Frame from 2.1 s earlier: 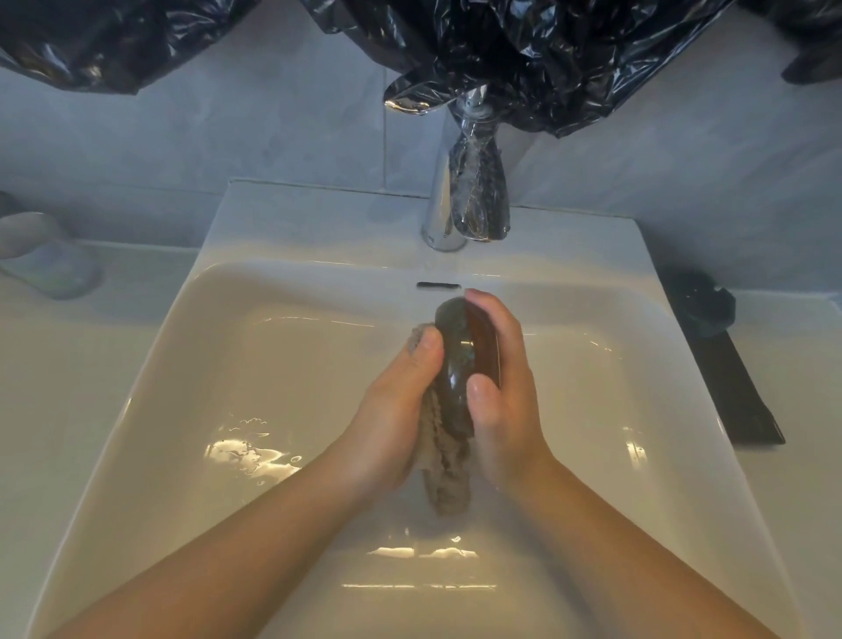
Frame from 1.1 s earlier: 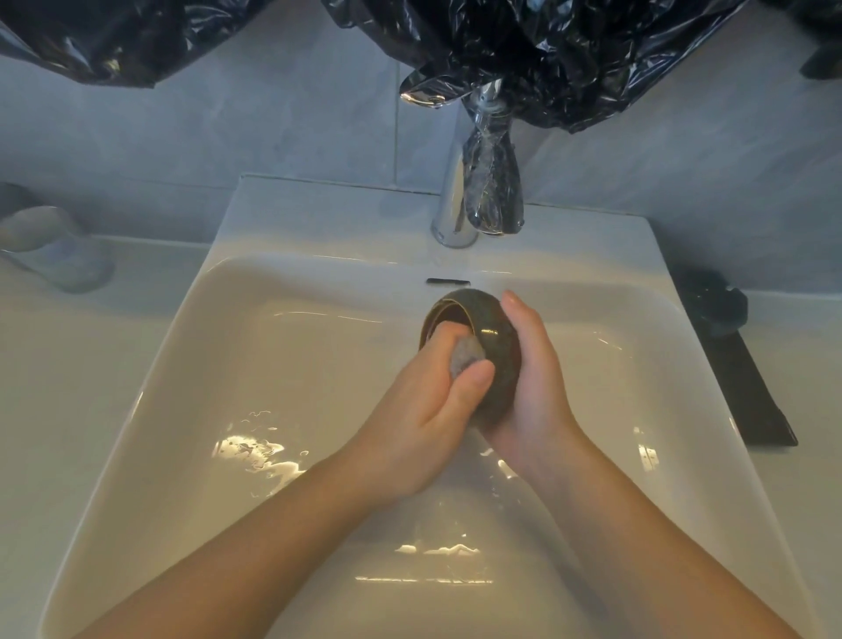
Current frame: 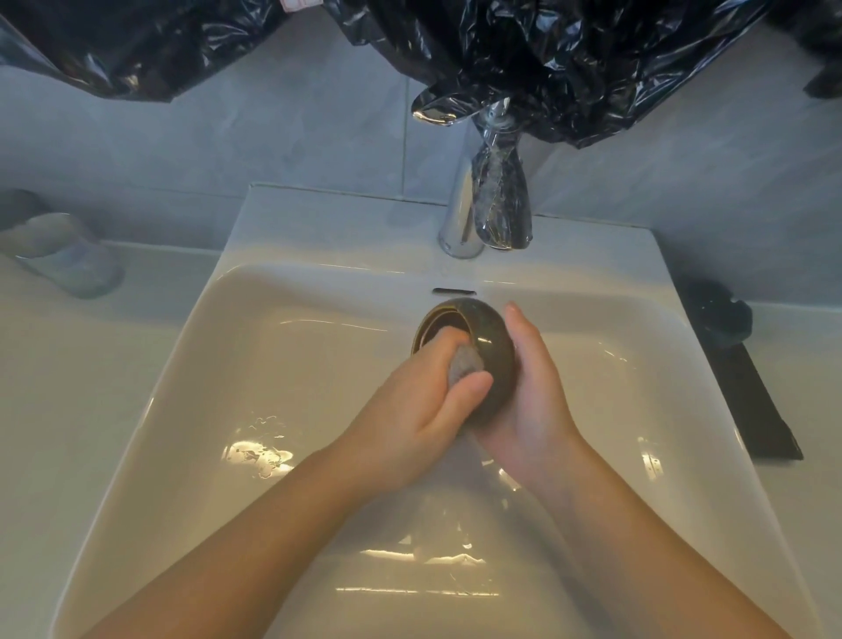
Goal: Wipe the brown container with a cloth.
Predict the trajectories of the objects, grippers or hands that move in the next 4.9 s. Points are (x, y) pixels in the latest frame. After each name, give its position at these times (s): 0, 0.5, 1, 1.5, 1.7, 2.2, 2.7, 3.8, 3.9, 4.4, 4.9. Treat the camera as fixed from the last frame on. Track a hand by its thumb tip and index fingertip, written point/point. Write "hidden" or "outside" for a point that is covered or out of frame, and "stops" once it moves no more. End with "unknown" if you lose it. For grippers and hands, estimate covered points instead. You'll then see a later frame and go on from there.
brown ceramic container: (475, 353) (470, 349) (465, 355) (495, 366) (492, 371) (515, 355) (508, 359) (477, 379) (477, 373) (477, 378) (488, 373)
gray-brown cloth: (464, 364) (457, 351) (457, 452) (420, 348) (457, 347) (482, 355) (497, 355) (471, 388) (472, 376) (470, 392) (484, 373)
left hand: (488, 371)/(483, 361) (482, 354)/(480, 355) (418, 307)/(481, 330) (390, 299)/(418, 278) (465, 361)/(459, 316) (476, 401)/(434, 288) (468, 388)/(484, 330) (488, 359)/(465, 354) (483, 334)/(433, 355) (464, 384)/(476, 373) (450, 386)/(467, 353)
right hand: (499, 311)/(433, 325) (506, 306)/(445, 304) (452, 358)/(448, 299) (537, 324)/(488, 328) (535, 323)/(468, 320) (565, 319)/(497, 303) (557, 325)/(487, 314) (510, 330)/(450, 336) (514, 326)/(454, 328) (516, 327)/(457, 335) (528, 321)/(455, 328)

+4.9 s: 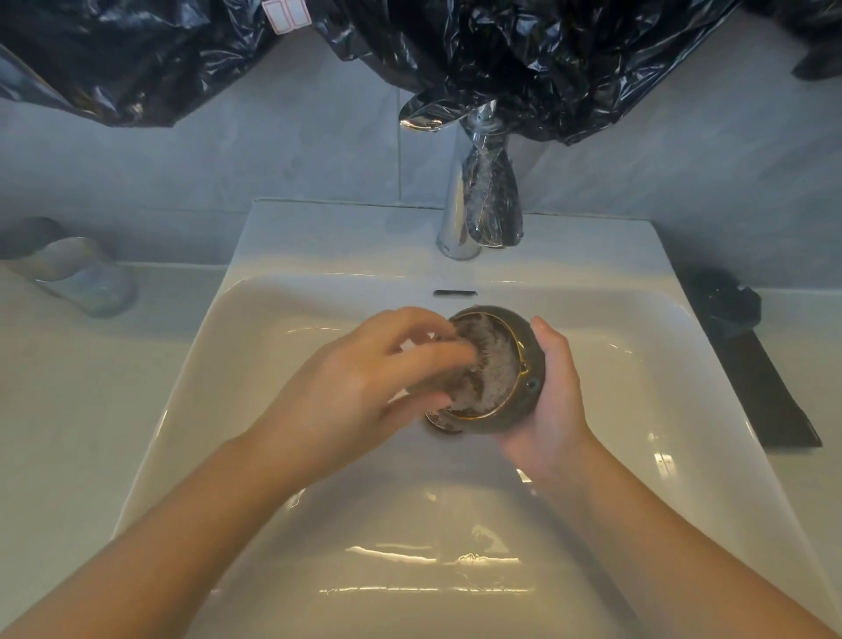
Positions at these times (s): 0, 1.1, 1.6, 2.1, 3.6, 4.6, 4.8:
brown ceramic container: (489, 370) (477, 379) (478, 378) (490, 368) (494, 369) (500, 354) (495, 354)
gray-brown cloth: (484, 370) (472, 386) (471, 390) (487, 369) (484, 374) (383, 353) (401, 358)
left hand: (451, 385)/(466, 352) (466, 348)/(442, 359) (465, 385)/(476, 369) (461, 376)/(483, 352) (472, 397)/(483, 346) (342, 321)/(384, 309) (373, 292)/(397, 308)
right hand: (527, 317)/(454, 328) (500, 325)/(450, 324) (506, 325)/(452, 338) (528, 316)/(463, 329) (528, 316)/(466, 325) (548, 313)/(492, 314) (543, 314)/(479, 312)

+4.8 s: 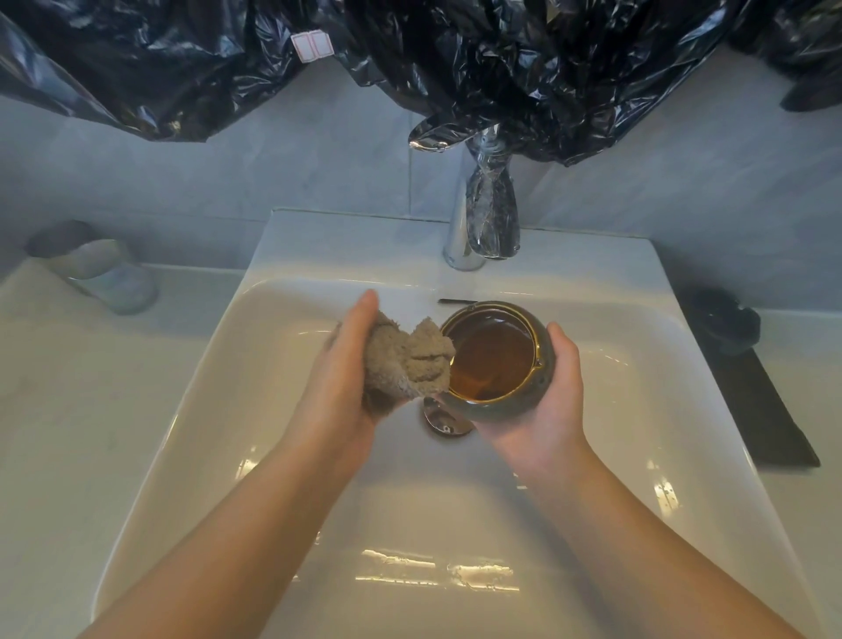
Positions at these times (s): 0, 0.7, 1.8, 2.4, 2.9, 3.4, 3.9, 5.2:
brown ceramic container: (493, 360) (463, 359) (460, 386) (440, 404) (440, 400) (444, 369) (432, 367) (431, 388)
gray-brown cloth: (404, 360) (388, 336) (398, 362) (404, 338) (400, 334) (383, 331) (372, 322) (378, 329)
left hand: (380, 297)/(402, 313) (420, 337)/(403, 298) (446, 332)/(447, 293) (433, 344)/(440, 290) (430, 346)/(440, 289) (417, 336)/(405, 282) (403, 326)/(388, 268) (408, 349)/(416, 300)
right hand: (540, 324)/(479, 320) (509, 319)/(456, 328) (491, 351)/(462, 338) (467, 359)/(443, 336) (473, 360)/(450, 356) (479, 346)/(470, 347) (470, 343)/(458, 336) (467, 352)/(438, 359)

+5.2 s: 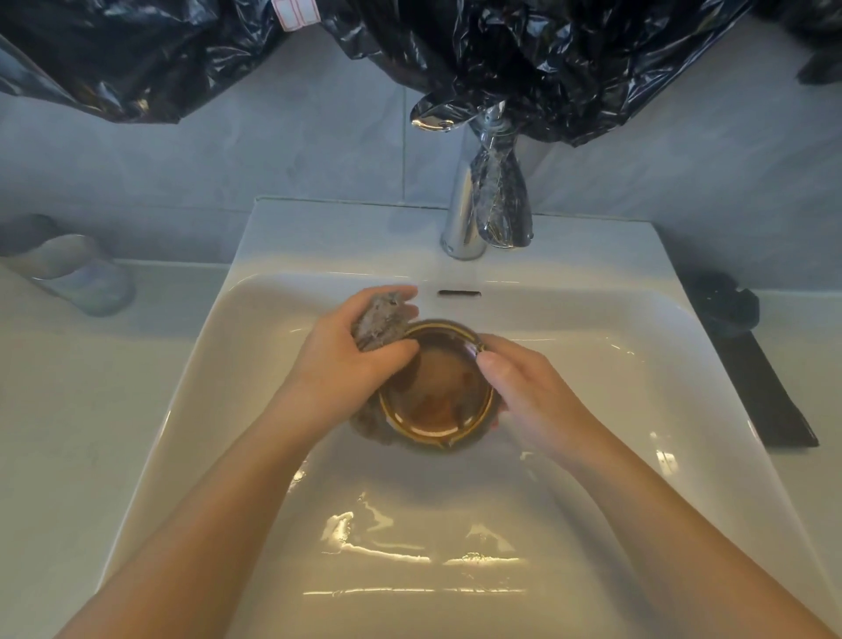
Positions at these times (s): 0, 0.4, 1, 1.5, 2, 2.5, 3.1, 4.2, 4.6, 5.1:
brown ceramic container: (437, 386) (423, 380) (418, 411) (465, 361) (462, 378) (474, 355) (499, 323) (462, 356) (477, 348) (492, 339)
gray-brown cloth: (379, 325) (367, 325) (383, 370) (405, 339) (417, 330) (411, 346) (432, 386) (414, 340) (426, 341) (435, 348)
left hand: (411, 346)/(419, 293) (388, 344)/(392, 294) (404, 315)/(428, 313) (415, 309)/(408, 273) (423, 311)/(436, 274) (421, 326)/(422, 302) (434, 351)/(449, 331) (413, 322)/(427, 282) (414, 337)/(445, 307) (420, 341)/(451, 327)
right hand: (474, 347)/(443, 355) (395, 445)/(429, 316) (411, 476)/(408, 343) (453, 386)/(413, 330) (455, 394)/(424, 346) (463, 351)/(431, 330) (469, 370)/(509, 289) (441, 388)/(444, 317) (454, 353)/(441, 319) (478, 343)/(448, 324)

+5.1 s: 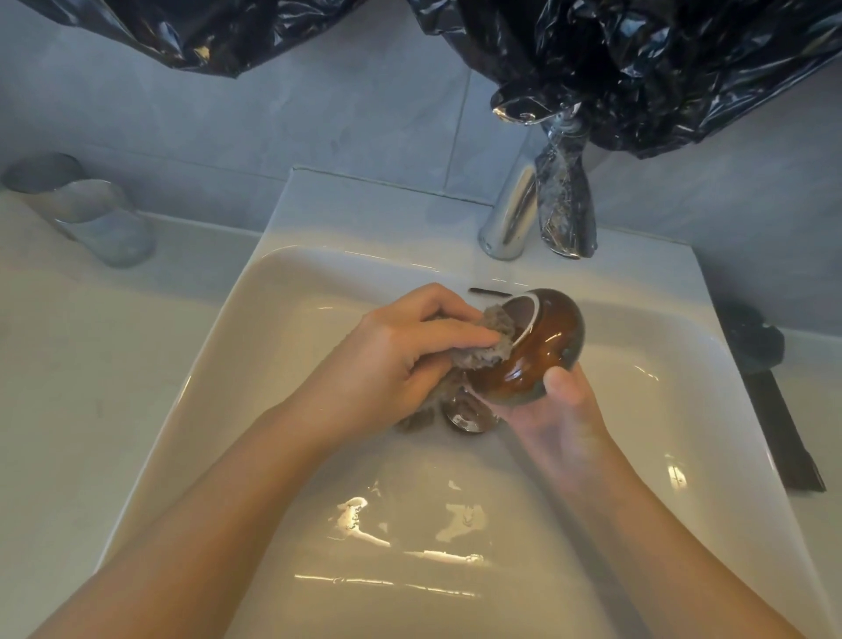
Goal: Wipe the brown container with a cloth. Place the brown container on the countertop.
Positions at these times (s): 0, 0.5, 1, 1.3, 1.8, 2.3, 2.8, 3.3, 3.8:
brown ceramic container: (530, 347) (522, 349) (514, 344) (491, 372) (447, 404) (444, 388) (625, 459) outside (771, 419)
gray-brown cloth: (476, 349) (483, 351) (457, 348) (200, 265) (162, 392) (139, 396) (139, 396) hidden hidden
left hand: (459, 339)/(490, 329) (447, 344)/(486, 332) (404, 343)/(465, 339) (172, 268)/(244, 256) (153, 371)/(184, 338) (382, 356)/(411, 371) (579, 458)/(563, 436) outside (758, 416)/(705, 390)
right hand: (523, 350)/(481, 323) (513, 357)/(475, 323) (517, 359)/(472, 309) (501, 406)/(452, 322) (438, 444)/(428, 366) (384, 459)/(457, 304) (675, 448)/(669, 365) outside (810, 426)/(803, 415)

